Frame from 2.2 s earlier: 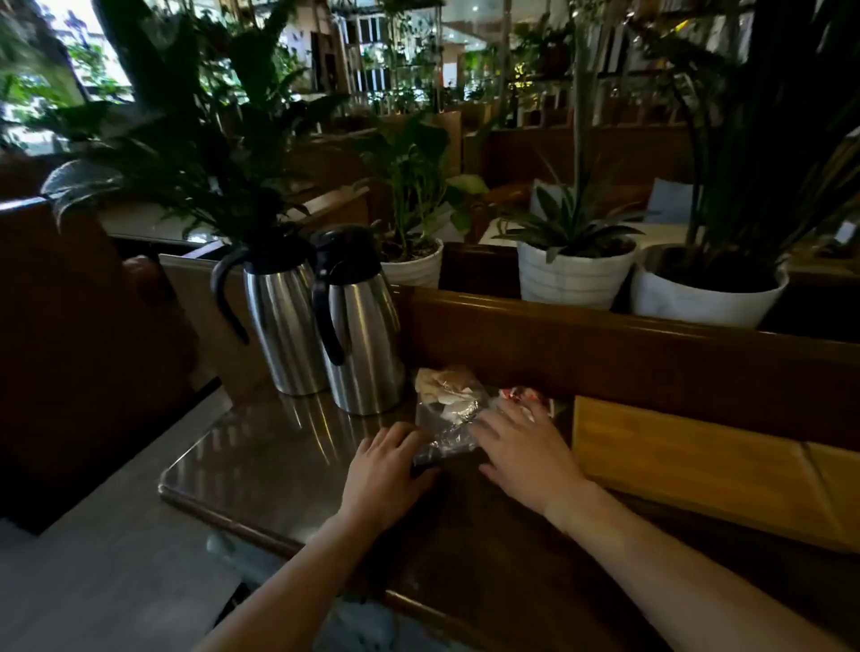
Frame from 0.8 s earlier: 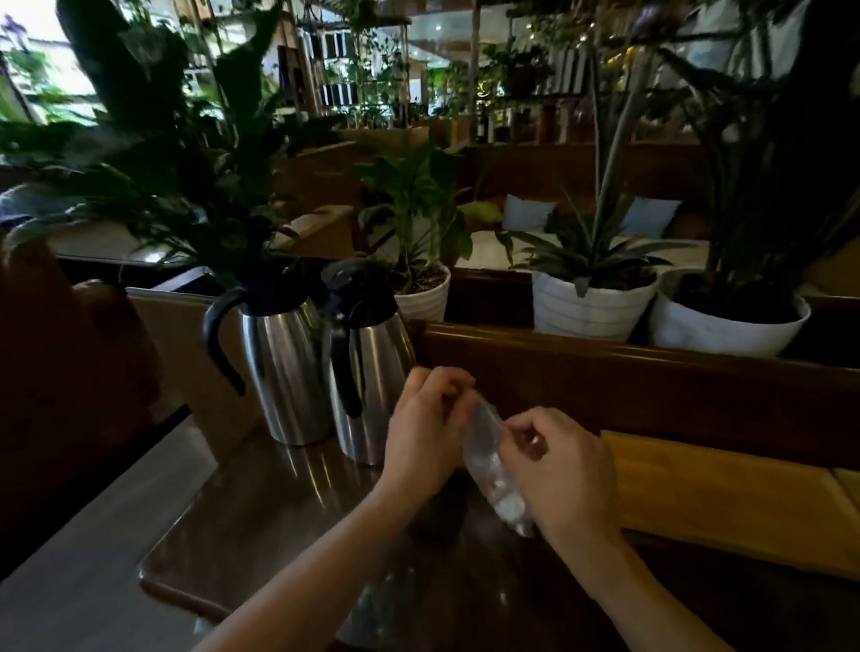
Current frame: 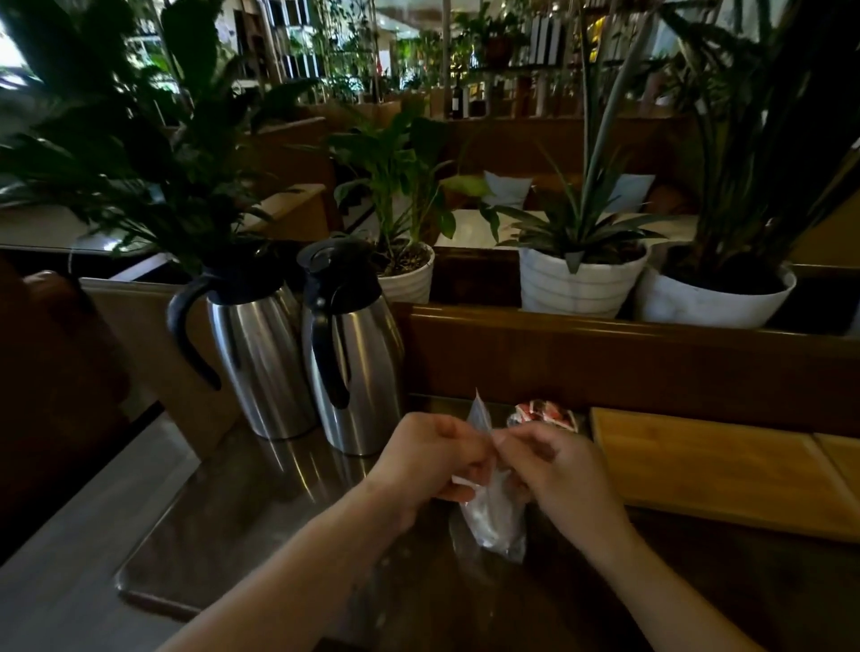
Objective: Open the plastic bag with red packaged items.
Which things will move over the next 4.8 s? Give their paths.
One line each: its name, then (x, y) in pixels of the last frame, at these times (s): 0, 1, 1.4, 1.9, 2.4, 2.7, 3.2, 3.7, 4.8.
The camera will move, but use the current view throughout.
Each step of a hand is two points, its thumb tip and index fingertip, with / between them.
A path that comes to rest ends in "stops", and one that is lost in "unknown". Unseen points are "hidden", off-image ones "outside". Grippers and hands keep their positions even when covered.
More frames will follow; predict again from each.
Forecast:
small clear zip bag: (492, 491) (498, 483) (499, 482) (496, 464) (497, 466) (482, 443) (440, 415) (433, 413) (430, 407)
large thin clear plastic bag: (543, 419) (543, 419) (543, 419) (543, 419) (543, 419) (543, 419) (543, 419) (543, 419) (555, 446)
bunch of red packets: (542, 415) (542, 415) (542, 415) (542, 415) (542, 415) (542, 415) (542, 415) hidden (556, 477)
bunch of white and brown packets: (496, 522) (501, 506) (502, 503) (507, 485) (505, 486) (489, 468) (459, 449) (459, 446) (470, 431)
left hand: (493, 442)/(494, 451) (492, 432)/(502, 447) (501, 422)/(509, 444) (455, 397)/(450, 413) (454, 393)/(445, 391) (440, 369)/(427, 371) (388, 363)/(385, 370) (429, 437)/(429, 430) (547, 401)/(563, 408)
right hand: (493, 434)/(486, 440) (494, 427)/(487, 433) (491, 414)/(489, 434) (524, 423)/(532, 425) (541, 428)/(529, 405) (527, 399)/(529, 396) (453, 357)/(449, 358) (475, 388)/(470, 385) (568, 449)/(569, 401)

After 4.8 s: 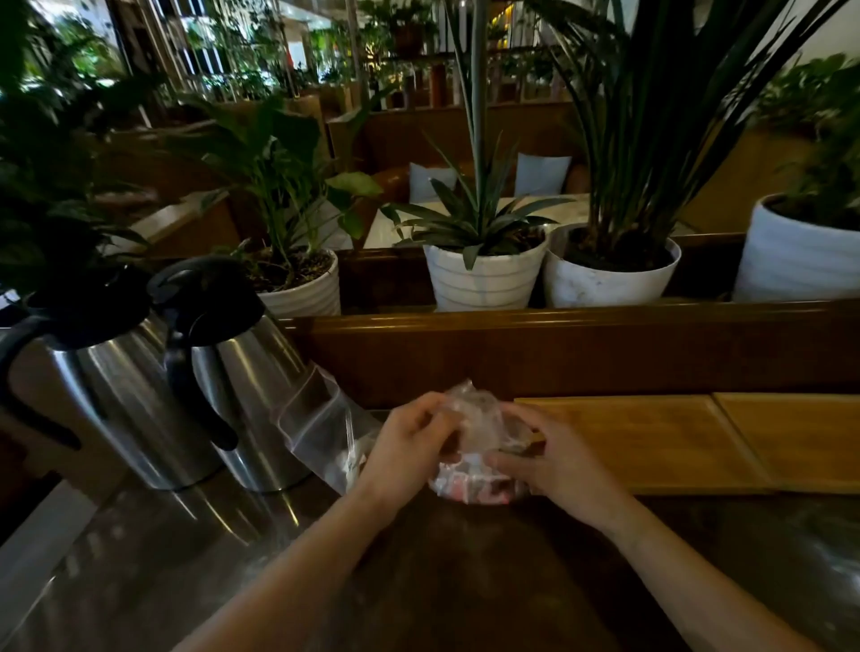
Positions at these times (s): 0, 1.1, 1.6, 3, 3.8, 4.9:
large thin clear plastic bag: (478, 446) (464, 472) (484, 506) (481, 542) (493, 533) (503, 434)
bunch of red packets: (476, 484) (470, 517) (493, 537) (484, 577) (502, 561) (486, 503)
left hand: (454, 409)/(472, 413) (472, 453)/(465, 426) (455, 465)/(458, 462) (479, 496)/(472, 474) (463, 486)/(464, 477) (447, 454)/(468, 424)
right hand: (480, 455)/(478, 404) (465, 469)/(468, 433) (475, 480)/(469, 454) (472, 524)/(480, 494) (501, 508)/(499, 505) (514, 425)/(522, 381)

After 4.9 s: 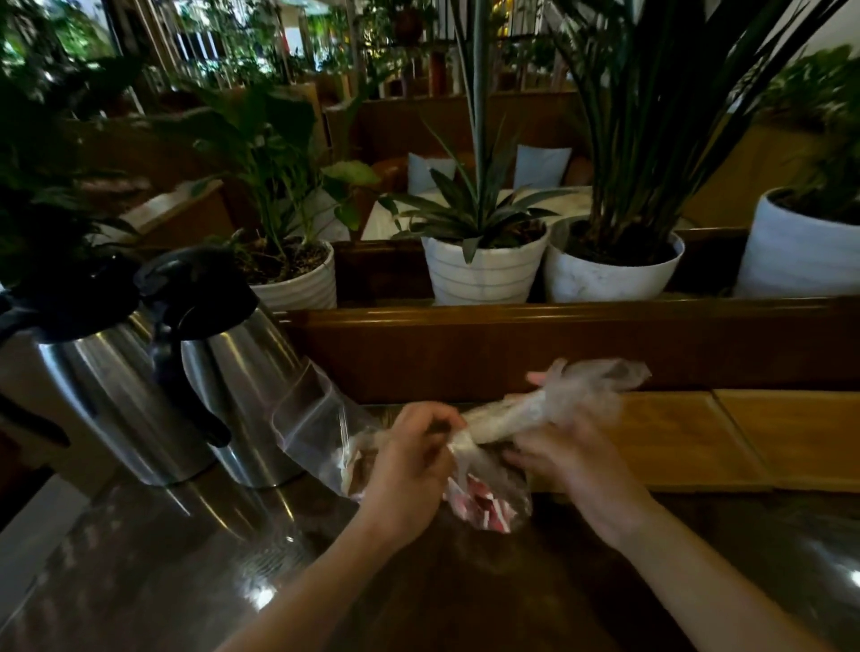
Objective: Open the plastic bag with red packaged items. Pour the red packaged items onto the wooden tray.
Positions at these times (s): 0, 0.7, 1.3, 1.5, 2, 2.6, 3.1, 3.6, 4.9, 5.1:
large thin clear plastic bag: (504, 437) (477, 411) (505, 367) (493, 366) (517, 380) (514, 389) (523, 417) (579, 449) (622, 412) (594, 408)
bunch of red packets: (484, 503) (441, 541) (472, 488) (470, 488) (466, 473) (467, 473) (475, 496) (505, 515) (518, 476) (512, 473)
left hand: (444, 451)/(466, 422) (500, 439)/(490, 410) (418, 412)/(428, 413) (443, 387)/(442, 375) (404, 365)/(417, 356) (421, 352)/(449, 370) (466, 455)/(434, 408) (450, 507)/(454, 511) (503, 426)/(503, 399) (517, 459)/(492, 416)
right hand: (513, 424)/(521, 378) (478, 401)/(478, 367) (573, 391)/(563, 389) (540, 367)/(544, 370) (598, 373)/(577, 339) (600, 372)/(574, 324) (574, 312)/(582, 316) (660, 329)/(637, 341) (718, 375)/(710, 375) (713, 372)/(703, 370)

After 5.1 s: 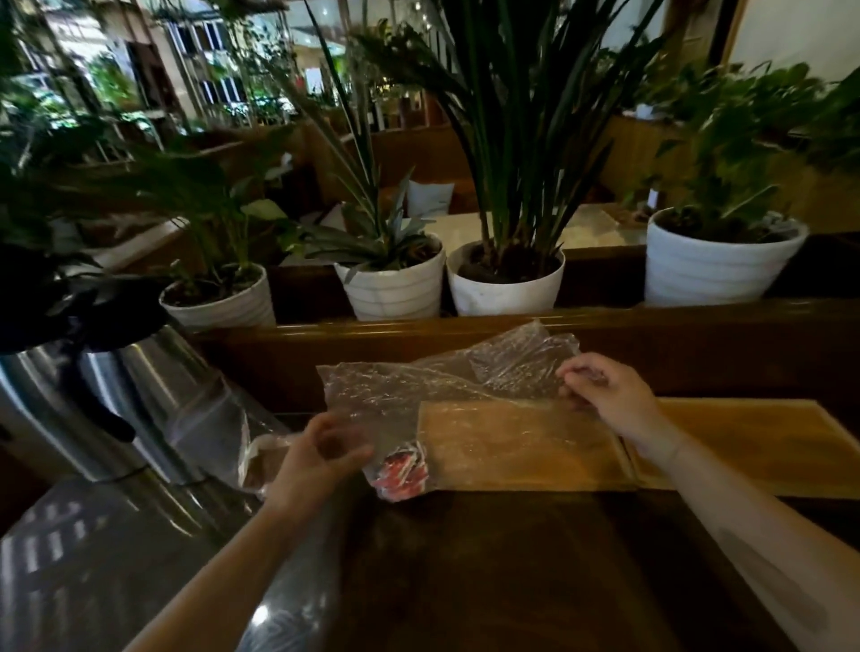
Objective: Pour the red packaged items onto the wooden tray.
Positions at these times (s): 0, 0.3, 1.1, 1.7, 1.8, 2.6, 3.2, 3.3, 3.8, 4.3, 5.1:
large thin clear plastic bag: (450, 410) (451, 391) (430, 346) (435, 321) (436, 320) (457, 296) (468, 297) (463, 294) (433, 324) (721, 505) outside
bunch of red packets: (402, 473) (383, 451) (366, 385) (413, 370) (439, 383) (494, 427) stops
left hand: (371, 454)/(359, 417) (345, 400)/(356, 390) (361, 296)/(374, 293) (389, 243)/(400, 246) (392, 241)/(401, 245) (433, 198)/(439, 193) (437, 192)/(437, 179) (421, 186)/(421, 174) (351, 261)/(347, 250) (564, 403)/(566, 398) outside
right hand: (567, 378)/(554, 375) (566, 369)/(559, 364) (552, 395)/(550, 391) (543, 400)/(539, 396) (545, 401)/(541, 397) (530, 398)/(528, 395) (536, 395)/(536, 390) (538, 390)/(536, 388) (654, 381)/(648, 380) outside outside

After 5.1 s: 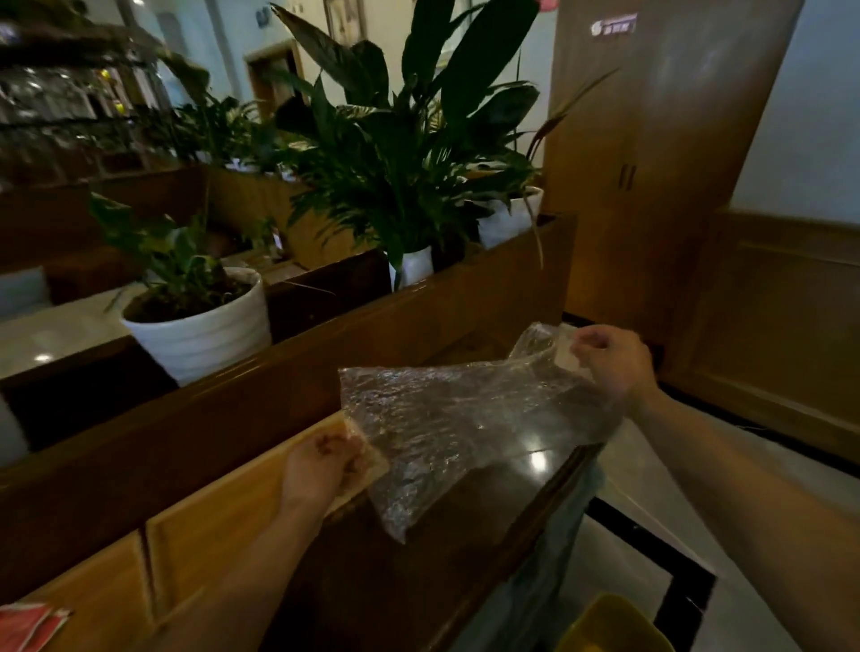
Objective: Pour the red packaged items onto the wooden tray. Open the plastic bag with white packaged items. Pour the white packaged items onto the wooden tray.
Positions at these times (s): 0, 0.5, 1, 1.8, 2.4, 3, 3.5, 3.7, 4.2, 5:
large thin clear plastic bag: (464, 423) (454, 389) (451, 387) (415, 419) stops
left hand: (355, 440)/(353, 442) (379, 417)/(372, 411) (367, 416)/(359, 407) outside unknown
right hand: (569, 338)/(567, 335) (554, 333)/(545, 320) (519, 358)/(517, 345) outside outside unknown

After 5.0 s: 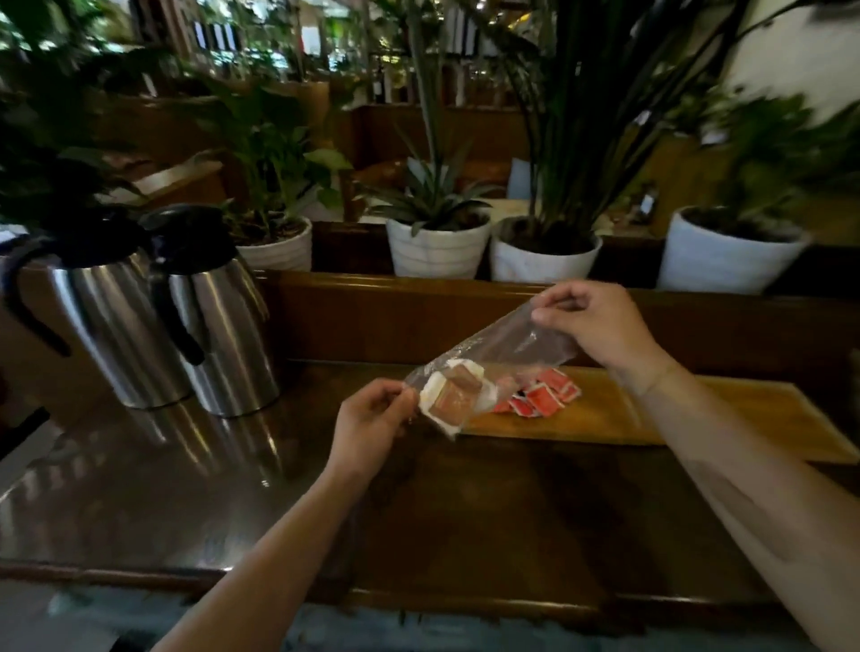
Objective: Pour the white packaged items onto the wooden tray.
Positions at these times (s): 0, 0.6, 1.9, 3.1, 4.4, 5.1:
small clear zip bag: (486, 363) (670, 380) (707, 355) (706, 321) (701, 292) (726, 387)
bunch of white and brown packets: (456, 395) (619, 399) (655, 373) (691, 377) (693, 403) (693, 403)
left hand: (413, 394)/(421, 392) (589, 367)/(592, 368) (674, 301)/(679, 300) (732, 250)/(731, 253) (729, 212)/(731, 211) (656, 321)/(659, 323)
right hand: (533, 315)/(534, 306) (752, 345)/(752, 333) (765, 378)/(763, 365) (759, 369)/(753, 357) (753, 336)/(750, 327) (811, 379)/(806, 376)

